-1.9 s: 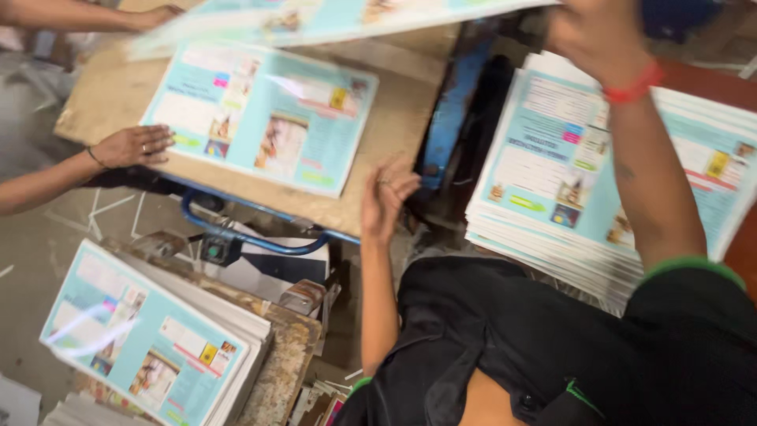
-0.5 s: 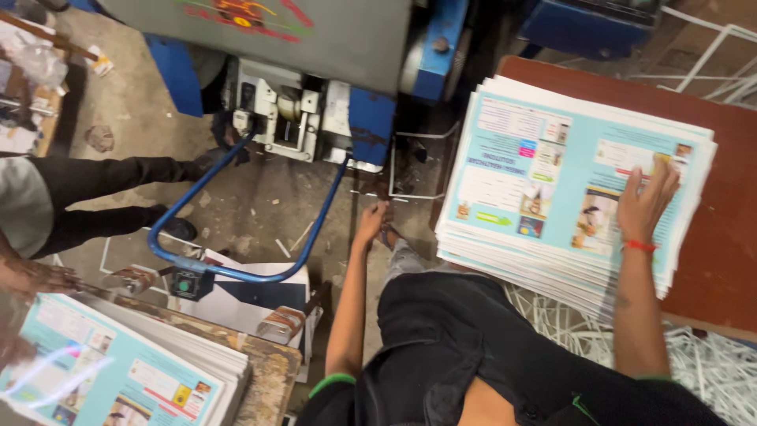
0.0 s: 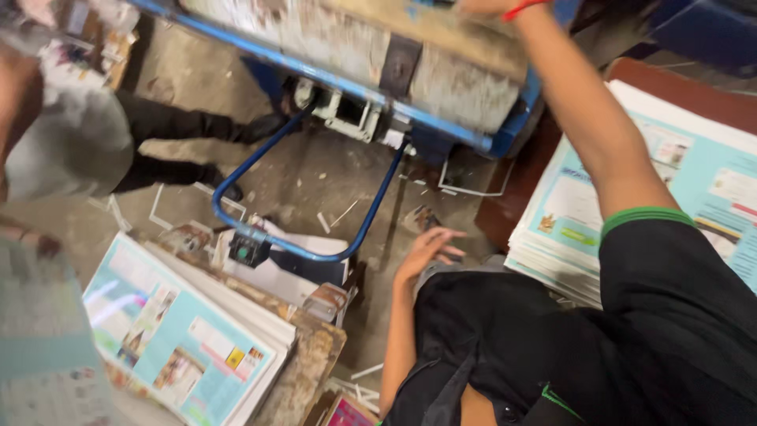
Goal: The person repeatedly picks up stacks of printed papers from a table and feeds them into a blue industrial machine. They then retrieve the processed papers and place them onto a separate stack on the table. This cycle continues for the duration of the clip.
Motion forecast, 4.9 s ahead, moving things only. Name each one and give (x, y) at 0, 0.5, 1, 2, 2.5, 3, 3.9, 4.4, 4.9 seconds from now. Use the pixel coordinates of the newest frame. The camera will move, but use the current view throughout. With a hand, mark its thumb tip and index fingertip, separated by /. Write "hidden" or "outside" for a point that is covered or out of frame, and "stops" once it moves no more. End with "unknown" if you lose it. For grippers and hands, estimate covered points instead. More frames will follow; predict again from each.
light blue printed sheet: hidden hidden (730, 206) (677, 206) (677, 206) (677, 206) hidden hidden hidden
light blue printed sheet: (41, 343) (41, 343) (41, 343) (291, 99) (383, 9) (499, 47) (695, 206) (680, 207) (680, 207)
left hand: (445, 235)/(455, 236) (409, 178)/(446, 165) (533, 194)/(530, 184) (461, 209)/(447, 198) (439, 219)/(455, 205) (378, 158)/(418, 137) (540, 185)/(511, 168) (468, 206)/(469, 204) (458, 217)/(470, 211)

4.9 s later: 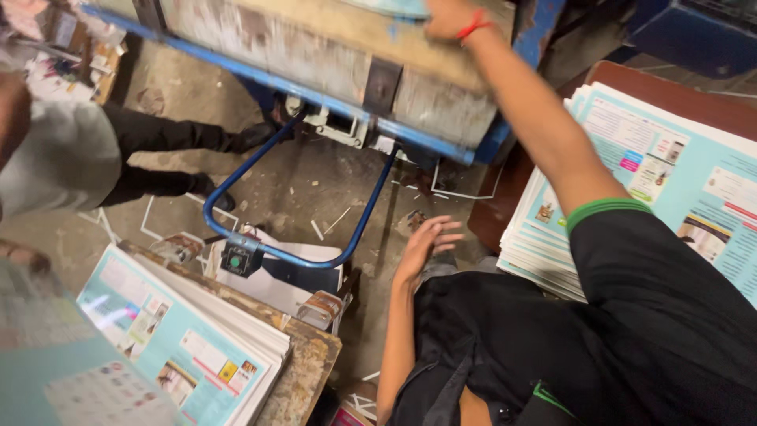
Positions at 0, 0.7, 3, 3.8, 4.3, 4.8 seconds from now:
thick stack of printed sheets: (639, 195) (639, 195) (639, 195) (656, 215) (691, 227) outside
light blue printed sheet: hidden (649, 151) (648, 175) hidden hidden hidden
light blue printed sheet: (71, 355) (71, 355) hidden (650, 199) (688, 222) outside
left hand: (437, 226)/(449, 218) (422, 173)/(441, 156) (361, 183)/(397, 154) (519, 173)/(513, 178) (560, 224)/(538, 214) (712, 225)/(673, 212)

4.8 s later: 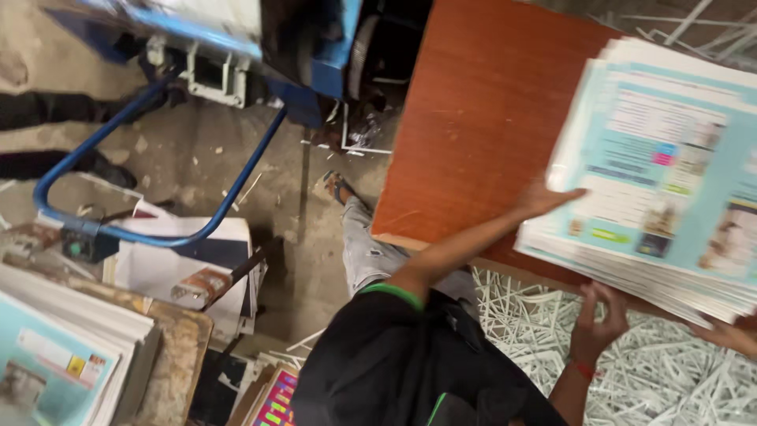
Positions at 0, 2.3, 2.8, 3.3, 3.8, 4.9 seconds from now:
thick stack of printed sheets: (656, 189) outside stops
light blue printed sheet: hidden outside (548, 192) (553, 185) (541, 194) (541, 194)
left hand: (581, 192)/(557, 177) (168, 188)/(211, 163) (421, 179)/(423, 158) (437, 179)/(412, 164) (441, 170)/(401, 157) (445, 187)/(409, 170)
right hand: (594, 293)/(592, 291) outside (618, 274)/(608, 259) (602, 250)/(632, 235) (556, 244)/(600, 228) (555, 251)/(574, 230)

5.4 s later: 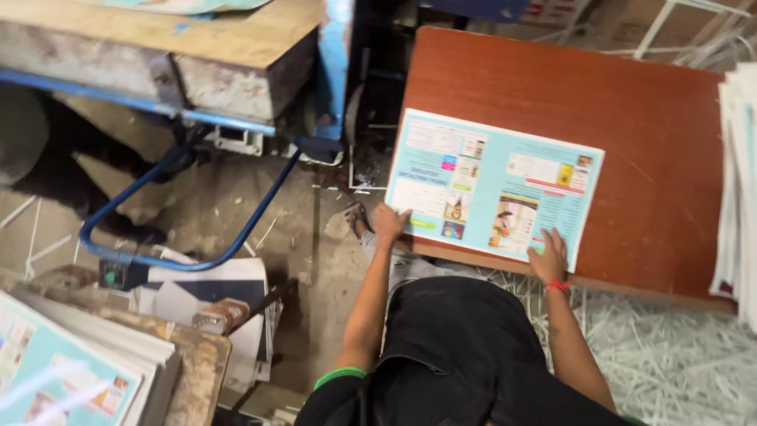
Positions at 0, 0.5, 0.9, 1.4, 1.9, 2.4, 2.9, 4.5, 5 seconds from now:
light blue printed sheet: (177, 5) (177, 5) (177, 5) (177, 5) (177, 5) (177, 5) (177, 5) (127, 14) (437, 122)
left hand: (414, 207)/(385, 203) (415, 208)/(387, 203) (417, 212)/(382, 204) (413, 209)/(385, 205) (414, 210)/(371, 200) (413, 211)/(372, 202) (413, 209)/(378, 202) (285, 185)/(304, 178) (329, 161)/(343, 149)
right hand: (525, 244)/(542, 221) (524, 247)/(539, 224) (529, 244)/(544, 222) (523, 243)/(542, 222) (524, 245)/(539, 226) (525, 244)/(538, 227) (525, 238)/(538, 224) (275, 27)/(262, 22) (579, 231)/(560, 213)

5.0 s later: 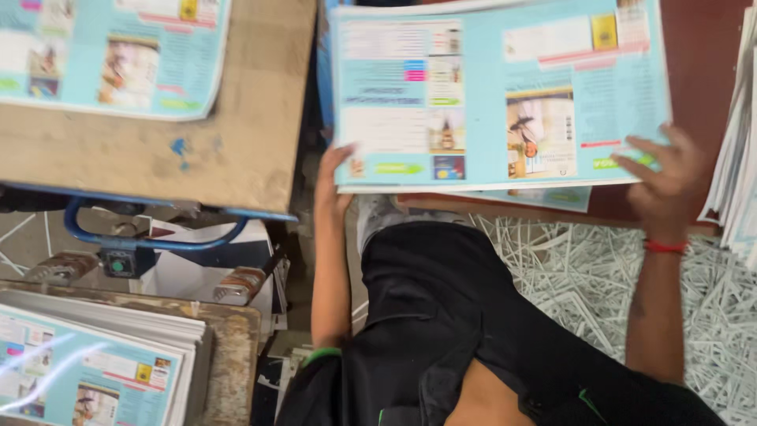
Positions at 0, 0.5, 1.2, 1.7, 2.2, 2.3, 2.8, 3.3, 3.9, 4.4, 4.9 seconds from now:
light blue printed sheet: (497, 95) (515, 128) (485, 141) (485, 141) (485, 141) (485, 141) hidden hidden hidden hidden hidden
light blue printed sheet: (101, 57) hidden hidden hidden (178, 49) (287, 83) (536, 131) (524, 148) (394, 145) stops
light blue printed sheet: (83, 373) (83, 373) (83, 373) (83, 373) (83, 373) (83, 373) hidden hidden hidden (64, 20) (459, 83)
left hand: (349, 151)/(357, 131) (402, 158)/(377, 164) (376, 183)/(361, 178) (335, 196)/(352, 182) (261, 161)/(288, 135) (274, 161)/(294, 139) (419, 126)/(413, 118) (426, 150)/(392, 141) (324, 197)/(327, 191) (323, 188)/(340, 179) (323, 156)/(332, 136)
right hand: (643, 179)/(619, 163) (572, 176)/(589, 148) (492, 83)/(511, 31) unknown

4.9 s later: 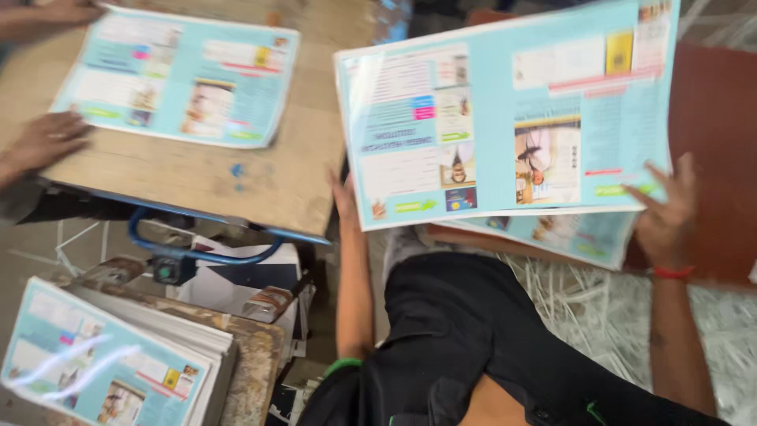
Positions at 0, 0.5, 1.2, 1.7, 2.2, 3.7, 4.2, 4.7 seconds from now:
light blue printed sheet: (503, 118) (539, 171) (537, 194) (537, 194) (537, 194) hidden hidden hidden
light blue printed sheet: (177, 77) hidden hidden hidden (229, 80) (523, 174) stops
light blue printed sheet: (104, 361) (104, 361) (104, 361) (104, 361) (104, 361) hidden (253, 24) (285, 64)
left hand: (372, 174)/(380, 157) (431, 179)/(406, 169) (396, 203)/(388, 199) (300, 222)/(322, 207) (237, 200)/(267, 161) (413, 213)/(398, 202) (373, 213)/(382, 205) (305, 167)/(335, 145)
right hand: (638, 196)/(620, 186) (624, 241)/(623, 222) (575, 158)/(596, 128) unknown

